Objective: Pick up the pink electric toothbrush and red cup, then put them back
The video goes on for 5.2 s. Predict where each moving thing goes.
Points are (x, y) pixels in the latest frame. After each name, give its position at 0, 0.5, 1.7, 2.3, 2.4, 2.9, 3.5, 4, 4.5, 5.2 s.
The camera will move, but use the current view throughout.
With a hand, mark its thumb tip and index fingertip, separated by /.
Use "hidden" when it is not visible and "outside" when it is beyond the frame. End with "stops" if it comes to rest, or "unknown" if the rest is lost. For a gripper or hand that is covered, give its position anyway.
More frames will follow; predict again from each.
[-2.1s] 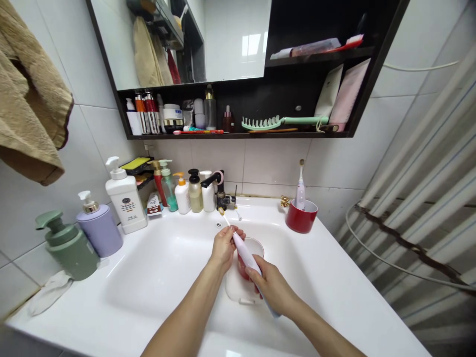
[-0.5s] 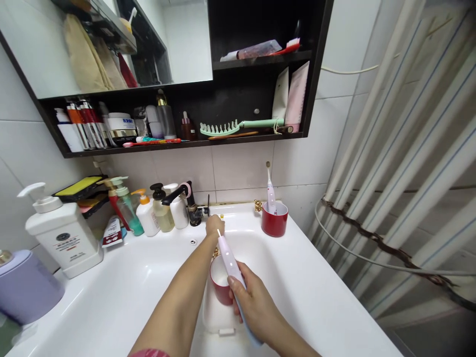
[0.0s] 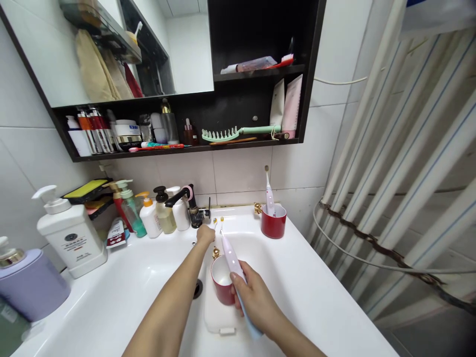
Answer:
pink and blue electric toothbrush: (238, 280) (223, 302) (225, 304) stops
gray-bristled toothbrush head: (215, 223) (194, 237) (199, 235) (199, 234) (199, 233) stops
left hand: (215, 233)/(216, 231) (201, 243)/(201, 247) (209, 244)/(211, 252) (209, 244)/(211, 251) (209, 244)/(211, 250) (209, 244)/(213, 249) stops
right hand: (233, 273)/(228, 266) (217, 298)/(214, 300) (215, 294)/(212, 291) (215, 293)/(212, 297) (215, 294)/(213, 297) (216, 292)/(213, 293) (217, 292)/(213, 287) (217, 293)/(212, 286) (219, 292)/(214, 284) (217, 293)/(214, 290)

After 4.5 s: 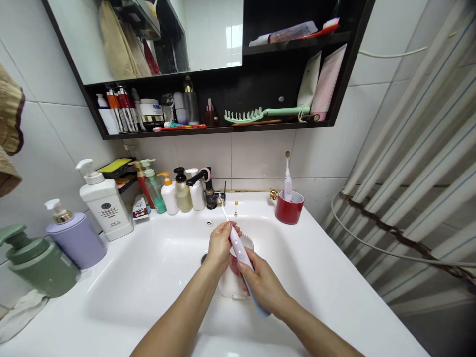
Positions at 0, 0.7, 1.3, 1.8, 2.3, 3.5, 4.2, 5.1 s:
pink and blue electric toothbrush: (247, 269) (246, 271) (247, 224) (253, 207) (259, 185) stops
pink cartoon-print electric toothbrush: (288, 188) (288, 188) (288, 188) (288, 188) (288, 188) (288, 188) (289, 218) (216, 222)
red cup with gold ornament: (241, 255) (241, 255) (243, 264) (253, 232) (259, 203) stops
red cup with gold ornament: (289, 207) (289, 207) (289, 207) (289, 207) (289, 207) hidden (276, 241) (239, 256)
gray-bristled toothbrush head: (223, 208) (225, 210) (259, 176) (254, 175) (261, 158) stops
yellow-bristled toothbrush head: (287, 160) (287, 160) (287, 160) (287, 160) (287, 160) (287, 160) (303, 176) (195, 180)
left hand: (233, 222)/(235, 224) (233, 222)/(236, 226) (238, 255)/(242, 248) (250, 233)/(255, 235) (257, 204)/(258, 202) (235, 190)/(251, 216) (259, 222)/(257, 222) (215, 217)/(213, 211)
right hand: (240, 261)/(234, 255) (239, 261)/(235, 259) (245, 218)/(244, 220) (248, 206)/(249, 213) (255, 186)/(257, 186) unknown

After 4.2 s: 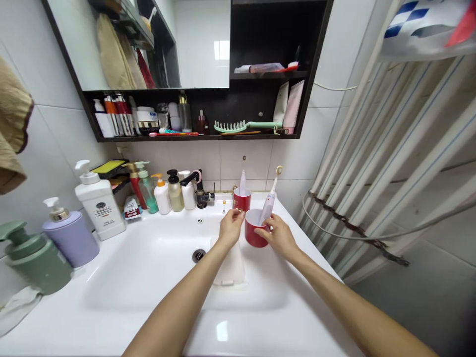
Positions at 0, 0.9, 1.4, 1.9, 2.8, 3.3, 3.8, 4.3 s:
pink cartoon-print electric toothbrush: (267, 210) (208, 216) (229, 247) (226, 251) (224, 255) (223, 254) (223, 255) (233, 243)
red cup with gold ornament: (257, 229) (227, 245) stops
yellow-bristled toothbrush head: (277, 177) (189, 180) (207, 200) (204, 206) (202, 209) (200, 210) (198, 211) (221, 202)
left hand: (244, 213)/(242, 214) (207, 211)/(206, 206) (215, 214)/(217, 215) (211, 217)/(212, 217) (209, 219)/(209, 219) (208, 218)/(208, 219) (202, 218)/(203, 219) (221, 208)/(218, 207)
right hand: (257, 228)/(259, 230) (231, 247)/(230, 246) (226, 247)/(224, 253) (224, 248)/(225, 258) (222, 249)/(222, 259) (221, 251)/(222, 260) (222, 253)/(224, 264) (232, 239)/(230, 246)

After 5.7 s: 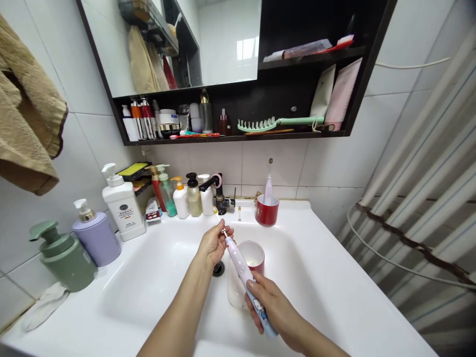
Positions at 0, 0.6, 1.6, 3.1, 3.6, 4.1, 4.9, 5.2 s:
pink and blue electric toothbrush: (268, 194) (268, 194) (268, 194) (268, 194) (268, 194) (253, 238) (262, 291) (254, 284)
pink cartoon-print electric toothbrush: (249, 284) (249, 284) (256, 290) (304, 198) stops
red cup with gold ornament: (266, 210) (266, 210) (266, 210) (266, 210) (268, 217) (257, 266) (250, 263) (250, 263)
red cup with gold ornament: (251, 261) (251, 261) (251, 261) (306, 218) (301, 217) stops
yellow-bristled toothbrush head: (218, 217) (222, 216) (236, 217) (309, 168) (313, 170) stops
gray-bristled toothbrush head: (270, 166) (270, 166) (270, 166) (270, 166) (270, 166) (253, 202) (232, 225) (225, 225)
left hand: (224, 221)/(225, 226) (231, 223)/(232, 227) (241, 226)/(244, 232) (306, 218)/(311, 218) (271, 219)/(273, 219) (257, 270)/(259, 267) (238, 233)/(242, 237) (233, 234)/(234, 236)
right hand: (248, 279)/(245, 288) (247, 277)/(246, 289) (248, 272)/(245, 280) (300, 194)/(296, 196) (309, 189)/(312, 186) (249, 237)/(250, 240) (249, 269)/(251, 284) (244, 274)/(245, 281)

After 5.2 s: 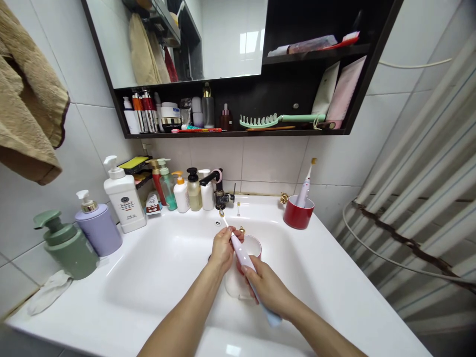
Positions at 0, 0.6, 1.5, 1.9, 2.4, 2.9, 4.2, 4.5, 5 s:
pink and blue electric toothbrush: (252, 275) (252, 276) (261, 268) (257, 263) (263, 268) (257, 277) (262, 276) stops
gray-bristled toothbrush head: (225, 219) (223, 220) (246, 203) (247, 208) stops
yellow-bristled toothbrush head: (239, 207) (239, 207) hidden hidden (234, 205) (228, 213) (231, 212) (234, 213) (238, 212)
left hand: (233, 227)/(234, 229) (231, 228)/(232, 229) (248, 211)/(244, 209) (247, 208)/(245, 208) (242, 213)/(239, 215) (235, 218)/(234, 223) (241, 222)/(242, 226) (245, 223)/(245, 228) (244, 220)/(247, 224)
right hand: (243, 264)/(244, 271) (244, 265)/(245, 275) (256, 254)/(252, 261) (257, 257)/(252, 260) (258, 253)/(255, 260) (249, 262)/(249, 272) (252, 259)/(252, 270) (252, 259)/(251, 265) (256, 252)/(254, 264)

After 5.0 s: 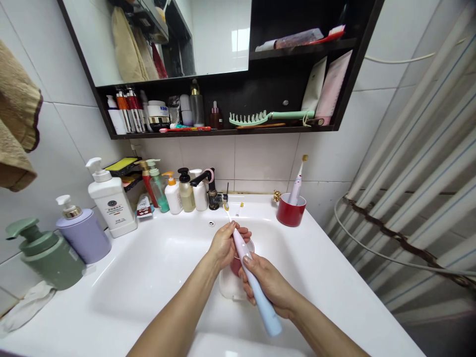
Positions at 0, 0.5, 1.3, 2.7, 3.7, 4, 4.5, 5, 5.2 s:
pink and blue electric toothbrush: (254, 278) (246, 237) (264, 189) (259, 188) stops
pink cartoon-print electric toothbrush: (295, 192) (295, 192) (295, 192) (295, 192) (243, 228) (231, 217) (245, 257) (242, 270) (241, 270)
red cup with gold ornament: (240, 259) (243, 260) (262, 206) stops
red cup with gold ornament: (291, 210) (291, 210) (291, 210) (291, 214) (244, 247) (245, 250) (249, 255) stops
yellow-bristled toothbrush head: (303, 164) (303, 164) (303, 164) (303, 164) (243, 190) (218, 184) (221, 206) (214, 220) (211, 220)
yellow-bristled toothbrush head: (228, 213) (247, 194) (264, 162) (260, 161) stops
left hand: (235, 221)/(238, 225) (242, 269)/(247, 266) (264, 208)/(268, 206) (251, 187)/(268, 216) (261, 225)/(263, 222) (245, 210)/(247, 207) (247, 238)/(243, 237) (222, 235)/(224, 236) (218, 233)/(220, 234)
right hand: (245, 254)/(244, 266) (242, 227)/(242, 231) (260, 188)/(260, 187) (289, 187)/(289, 204) (249, 264)/(251, 256) (249, 267)/(251, 259) (257, 278)/(252, 265) (240, 289)/(239, 290) (239, 291)/(237, 283)

